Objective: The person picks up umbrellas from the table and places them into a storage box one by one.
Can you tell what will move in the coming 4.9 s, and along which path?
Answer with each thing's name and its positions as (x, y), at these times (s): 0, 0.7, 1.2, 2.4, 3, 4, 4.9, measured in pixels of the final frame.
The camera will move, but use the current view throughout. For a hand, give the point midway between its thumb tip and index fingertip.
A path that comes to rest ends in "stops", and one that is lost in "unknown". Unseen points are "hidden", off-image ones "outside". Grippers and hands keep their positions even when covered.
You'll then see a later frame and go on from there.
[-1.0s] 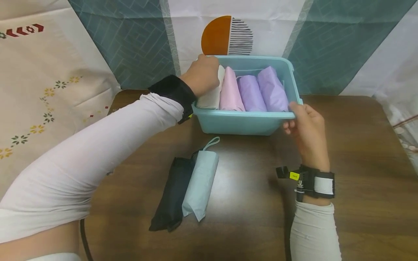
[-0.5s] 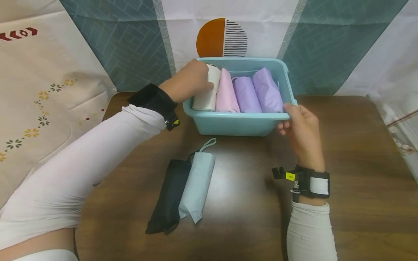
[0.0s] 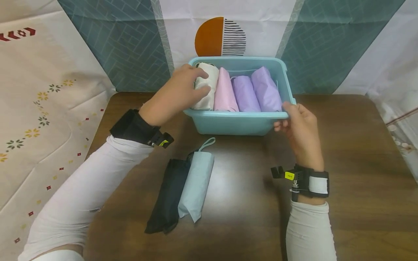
black folded umbrella: (168, 196) (168, 196) (168, 196) (168, 196) (167, 196) (159, 184) (156, 167)
left hand: (204, 81) (180, 96) (175, 122) (178, 162) (179, 169) (162, 155) (156, 142)

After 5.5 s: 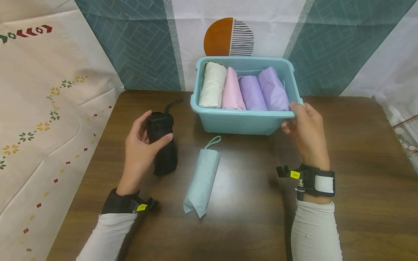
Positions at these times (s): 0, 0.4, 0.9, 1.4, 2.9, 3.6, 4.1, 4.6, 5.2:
black folded umbrella: (163, 144) (165, 142) (164, 146) (164, 146) (168, 149) (169, 152) (187, 127) (217, 93) hidden
left hand: (157, 124) (160, 127) (160, 130) (160, 129) (174, 143) (176, 138) (195, 113) (231, 71) unknown

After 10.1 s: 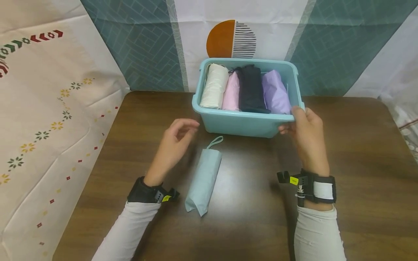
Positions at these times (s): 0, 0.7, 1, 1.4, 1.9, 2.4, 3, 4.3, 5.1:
light blue folded umbrella: (204, 181) (204, 181) (204, 181) (203, 181) (201, 178) (198, 172) (197, 172) (203, 160) (202, 150)
left hand: (194, 128) (205, 149) (208, 153) (208, 153) (207, 148) (203, 144) (206, 149) (211, 151) (207, 141)

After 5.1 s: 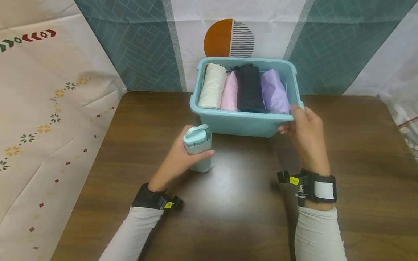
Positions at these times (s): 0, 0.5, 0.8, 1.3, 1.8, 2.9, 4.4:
light blue folded umbrella: (200, 151) (201, 149) (200, 150) (200, 149) (201, 150) (220, 104) (232, 79)
left hand: (204, 142) (201, 141) (201, 139) (208, 141) (208, 141) (228, 78) (240, 59)

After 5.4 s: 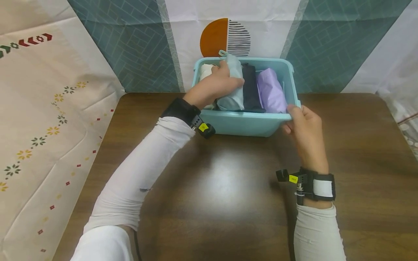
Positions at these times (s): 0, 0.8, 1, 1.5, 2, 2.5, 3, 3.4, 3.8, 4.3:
left hand: (230, 69) (230, 72) stops

